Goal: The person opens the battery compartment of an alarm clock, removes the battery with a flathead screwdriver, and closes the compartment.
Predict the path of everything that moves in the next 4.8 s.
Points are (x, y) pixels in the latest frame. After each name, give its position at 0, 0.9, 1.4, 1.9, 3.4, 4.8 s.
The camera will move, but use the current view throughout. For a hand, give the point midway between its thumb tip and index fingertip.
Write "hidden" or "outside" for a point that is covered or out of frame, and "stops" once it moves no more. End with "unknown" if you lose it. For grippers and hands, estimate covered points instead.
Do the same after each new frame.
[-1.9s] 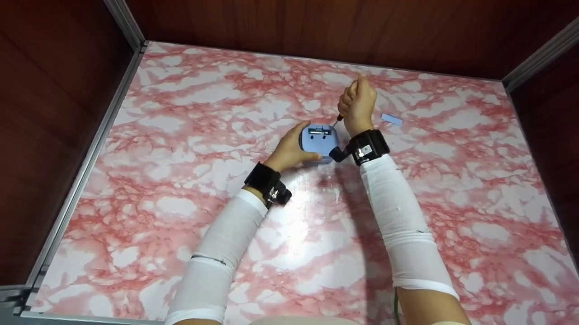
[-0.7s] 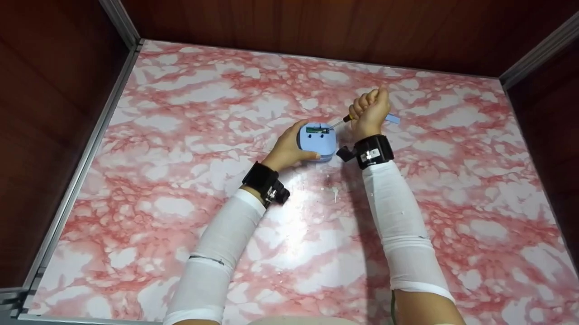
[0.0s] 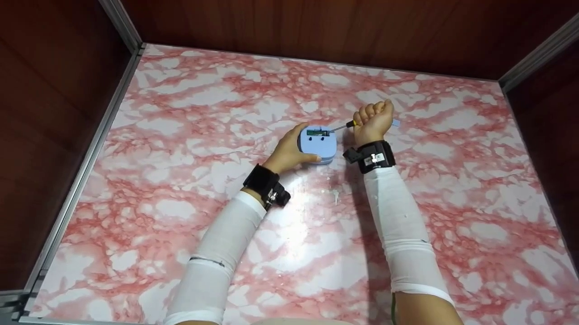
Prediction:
yellow-handled screwdriver: (356, 122) (356, 124) (356, 124) (341, 124) (389, 117) (421, 115)
right hand: (387, 105) (387, 108) (388, 109) (371, 106) (411, 101) (422, 108)

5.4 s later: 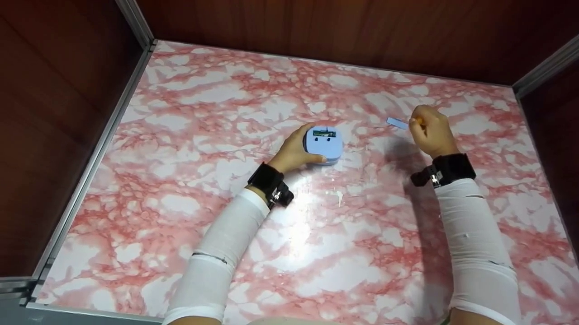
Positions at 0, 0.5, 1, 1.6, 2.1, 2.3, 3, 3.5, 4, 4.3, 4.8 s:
yellow-handled screwdriver: (424, 122) (422, 123) (428, 128) (430, 130) stops
right hand: (418, 117) (416, 124) (415, 129) (420, 134) (422, 134) (423, 135) stops

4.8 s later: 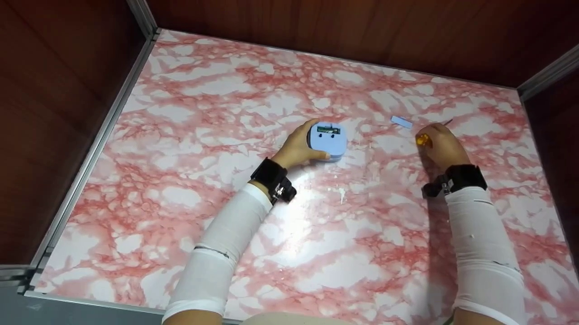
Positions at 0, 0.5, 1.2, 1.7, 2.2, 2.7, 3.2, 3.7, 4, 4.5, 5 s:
right hand: (426, 139) (428, 133) (392, 128) (356, 137) (342, 139) (341, 138) (342, 140) (344, 140) (350, 138) stops

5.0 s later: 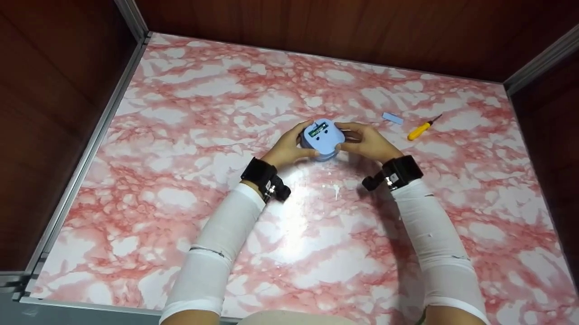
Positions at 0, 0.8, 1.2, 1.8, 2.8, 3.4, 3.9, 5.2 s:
right hand: (340, 133) (328, 123) stops

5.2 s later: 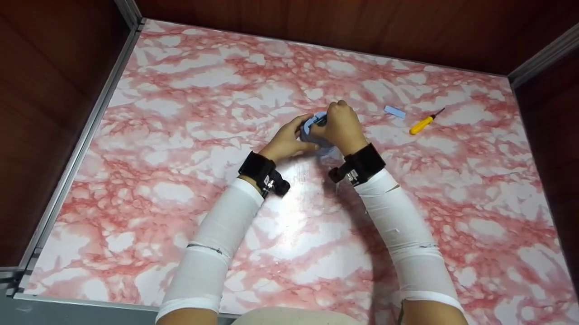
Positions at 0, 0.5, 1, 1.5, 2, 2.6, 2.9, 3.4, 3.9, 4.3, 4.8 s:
green and black battery: (321, 122) (322, 121) (324, 120) (326, 118) (337, 114) (362, 106) (377, 100) (392, 94) (393, 91) (391, 90) (389, 94)
right hand: (326, 120) (326, 120) (329, 121) (331, 119) (341, 116) (367, 107) (379, 101) (395, 93) (397, 88) (394, 87) (392, 91)

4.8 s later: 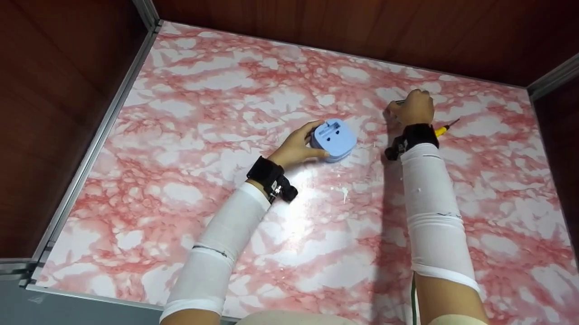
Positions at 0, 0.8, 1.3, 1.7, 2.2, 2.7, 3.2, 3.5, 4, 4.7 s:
right hand: (405, 100) (404, 101) (404, 104) (404, 103) (413, 105) (416, 98) (386, 106) (368, 123) (346, 134) (343, 136)

